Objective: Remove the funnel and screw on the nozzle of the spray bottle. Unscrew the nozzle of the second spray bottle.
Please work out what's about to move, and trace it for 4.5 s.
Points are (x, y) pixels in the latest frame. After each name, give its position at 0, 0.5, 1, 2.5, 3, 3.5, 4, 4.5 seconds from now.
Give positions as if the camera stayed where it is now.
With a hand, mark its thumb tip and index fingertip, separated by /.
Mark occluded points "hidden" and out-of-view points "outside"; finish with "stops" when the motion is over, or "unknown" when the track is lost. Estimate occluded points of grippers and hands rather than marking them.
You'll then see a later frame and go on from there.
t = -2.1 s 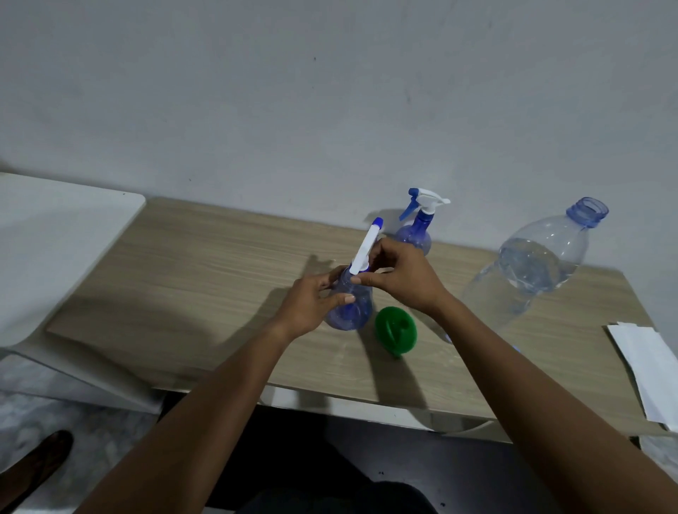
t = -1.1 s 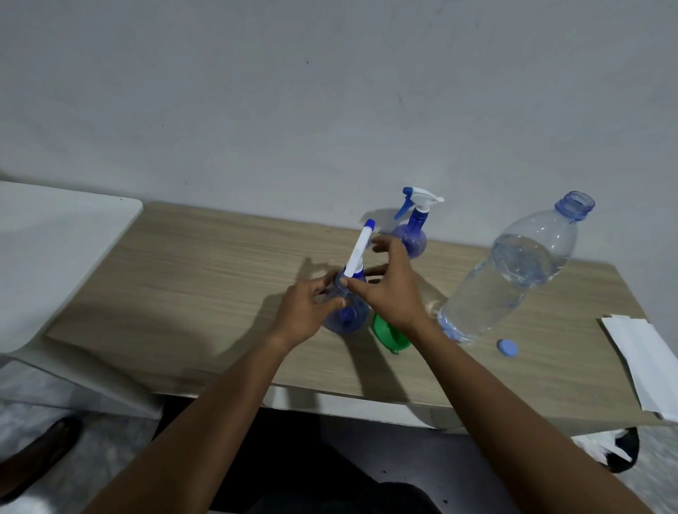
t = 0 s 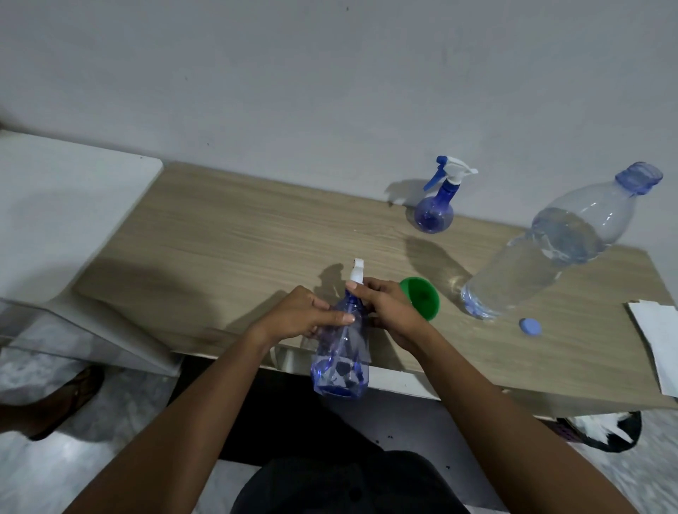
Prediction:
tall blue spray bottle: (342, 353) (340, 352) (342, 346) (399, 181) (399, 184) (393, 192) stops
white nozzle with dark blue trigger: (357, 273) (355, 273) (361, 264) (405, 137) (409, 136) (404, 140) stops
round blue spray bottle: (434, 212) (434, 212) (434, 212) (431, 209) (424, 217) (359, 295) (358, 307) (358, 309)
white nozzle with light blue trigger: (452, 170) (452, 170) (452, 170) (451, 172) (443, 171) (370, 239) (368, 265) (367, 268)
left hand: (353, 317)/(343, 325) (351, 322)/(341, 324) (353, 317)/(346, 315) (415, 190)/(398, 178) (394, 203)/(382, 194) (354, 292)/(358, 269) (355, 309)/(353, 283) (355, 308)/(356, 285)
right hand: (346, 283)/(344, 292) (343, 284)/(341, 288) (346, 281)/(348, 275) (445, 188)/(452, 181) (432, 189)/(446, 188) (358, 269)/(370, 257) (358, 289)/(374, 282) (367, 292)/(366, 273)

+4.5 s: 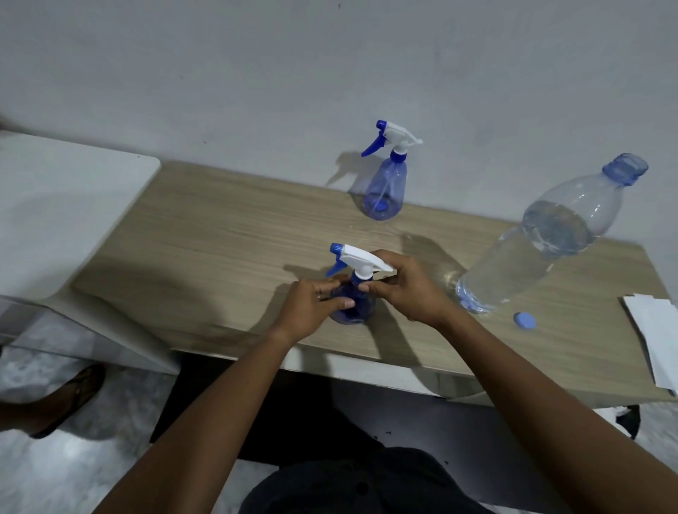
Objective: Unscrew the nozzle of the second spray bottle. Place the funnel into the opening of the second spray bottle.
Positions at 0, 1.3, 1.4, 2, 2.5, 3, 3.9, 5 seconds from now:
white nozzle with light blue trigger: (360, 262) (359, 259) (361, 259) (359, 261) (365, 260) (377, 224) (391, 225) (377, 247)
left hand: (350, 303)/(351, 280) (350, 303)/(352, 279) (350, 303)/(352, 277) (348, 304)/(352, 279) (351, 304)/(356, 278) (352, 303)/(359, 278) (352, 302)/(364, 283) (352, 303)/(361, 285)
right hand: (361, 286)/(359, 268) (361, 283)/(363, 268) (367, 283)/(359, 267) (353, 282)/(364, 269) (364, 291)/(358, 261) (372, 263)/(372, 250) (396, 242)/(397, 230) (400, 310)/(408, 259)

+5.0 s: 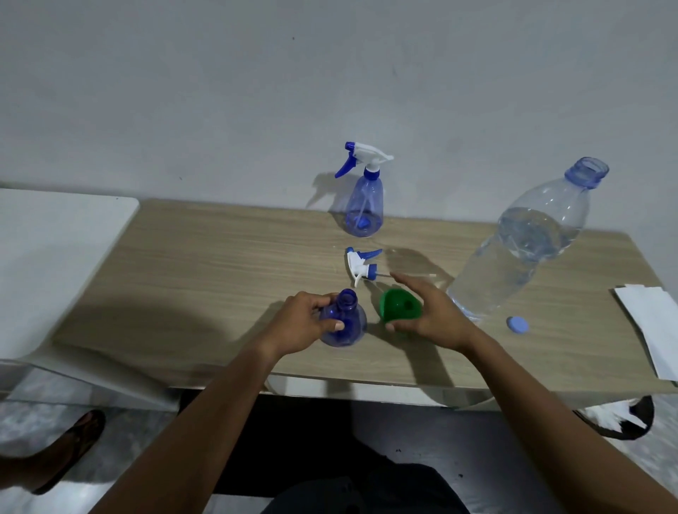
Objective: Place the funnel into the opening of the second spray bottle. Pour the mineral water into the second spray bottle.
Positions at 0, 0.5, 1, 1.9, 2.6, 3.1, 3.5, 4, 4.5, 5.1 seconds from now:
round blue spray bottle: (343, 321) (356, 322) (368, 322) (403, 323) (419, 317) (426, 318) (452, 323) stops
green plastic funnel: (399, 307) (407, 331) (414, 315) (415, 280) (460, 281) stops
large clear water bottle: (523, 242) (523, 242) (523, 242) (523, 242) (516, 241) (560, 273) (609, 316) (615, 329) (622, 331) (630, 336)
left hand: (339, 327)/(347, 307) (353, 327)/(358, 305) (366, 329)/(369, 307) (397, 322)/(398, 304) (417, 320)/(412, 298) (429, 323)/(427, 297) (454, 326)/(456, 305) (449, 325)/(463, 301) (454, 324)/(447, 295) (454, 325)/(446, 297)
right hand: (388, 329)/(391, 275) (404, 354)/(397, 288) (417, 350)/(409, 287) (432, 317)/(450, 236) (492, 246)/(557, 206) (539, 270)/(582, 207) (584, 313)/(578, 251) (581, 329)/(550, 274) (580, 327)/(542, 276) (589, 337)/(553, 292)

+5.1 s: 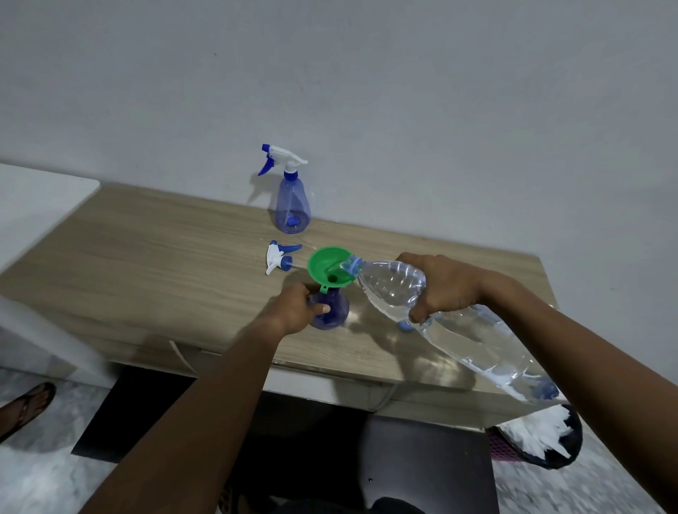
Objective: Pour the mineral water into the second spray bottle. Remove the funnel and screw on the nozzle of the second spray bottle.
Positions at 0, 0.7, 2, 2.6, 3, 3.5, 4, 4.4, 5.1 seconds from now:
round blue spray bottle: (329, 308) (329, 309) (330, 309) (330, 308) (330, 309) (329, 320) (329, 320) (321, 309) (296, 299)
green plastic funnel: (332, 268) (332, 268) (332, 268) (332, 268) (332, 268) (335, 280) (333, 279) (345, 239) (346, 292)
large clear water bottle: (449, 323) (454, 327) (423, 232) stops
left hand: (331, 310)/(333, 287) (331, 310)/(334, 288) (332, 311)/(333, 285) (328, 309)/(326, 288) (330, 310)/(327, 295) (330, 319)/(329, 311) (331, 318)/(335, 303) (321, 313)/(326, 300) (292, 303)/(295, 283)
right hand: (415, 321)/(395, 281) (418, 324)/(398, 283) (404, 229)/(448, 190) (399, 236)/(453, 202) (399, 259)/(453, 237) (336, 313)/(349, 263) (330, 308)/(339, 266) (338, 270)/(352, 234) (343, 314)/(352, 278)

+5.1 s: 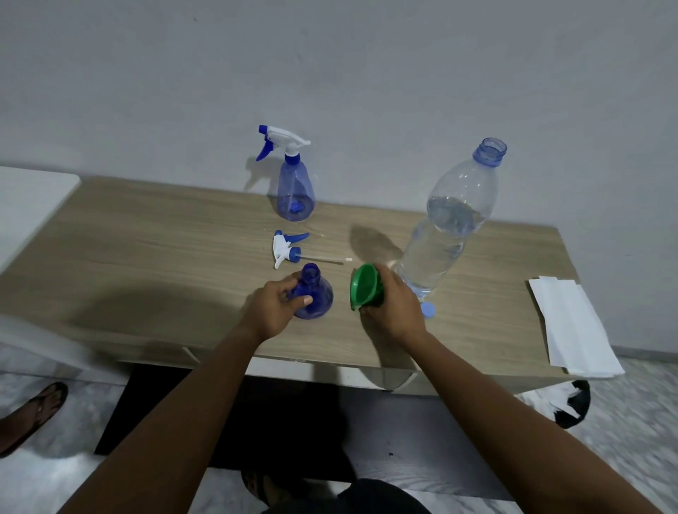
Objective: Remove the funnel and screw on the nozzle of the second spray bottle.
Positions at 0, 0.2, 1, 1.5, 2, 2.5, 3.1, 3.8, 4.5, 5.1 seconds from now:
round blue spray bottle: (311, 296) (311, 295) (286, 291) (283, 290) (293, 292) stops
white nozzle with light blue trigger: (284, 249) (284, 249) (282, 246) (283, 219) (313, 153) (310, 198) (294, 249) (293, 247) (298, 248) (299, 249)
green plastic funnel: (367, 287) (366, 288) (349, 280) stops
left hand: (308, 300)/(308, 277) (309, 300)/(309, 279) (282, 298)/(285, 280) (283, 296)/(287, 278) (286, 295)/(292, 273) (287, 295)/(292, 280) (288, 295)/(294, 284) (289, 294)/(294, 284) (285, 295)/(286, 293) (289, 293)/(294, 274)
right hand: (362, 309)/(370, 269) (362, 317)/(381, 262) (279, 262)/(290, 250) (290, 233)/(288, 224) (311, 186)/(306, 170) (305, 228)/(302, 212) (292, 268)/(289, 251) (296, 272)/(288, 253) (278, 272)/(293, 261) (297, 272)/(292, 258)

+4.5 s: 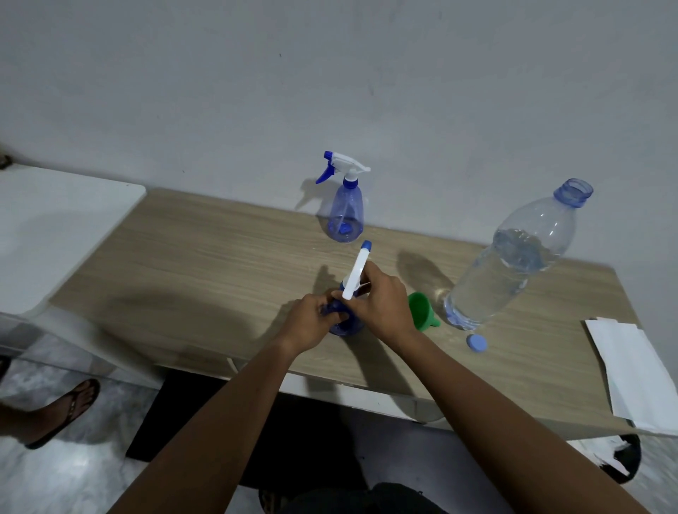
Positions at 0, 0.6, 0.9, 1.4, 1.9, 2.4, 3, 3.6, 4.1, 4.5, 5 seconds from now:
left hand: (338, 316)/(339, 314) (343, 315)/(348, 296) (341, 316)/(346, 301) (344, 316)/(345, 305) (342, 317)/(345, 301) (340, 317)/(339, 317) (343, 317)/(346, 300) (344, 317)/(346, 299) (344, 316)/(343, 307) stops
right hand: (338, 294)/(350, 283) (355, 295)/(350, 281) (344, 293)/(346, 283) (339, 300)/(360, 285) (350, 295)/(344, 282) (336, 302)/(356, 285) (346, 299)/(348, 287) (345, 305)/(357, 287) (347, 296)/(348, 284) (344, 304)/(353, 283) (350, 295)/(346, 284)

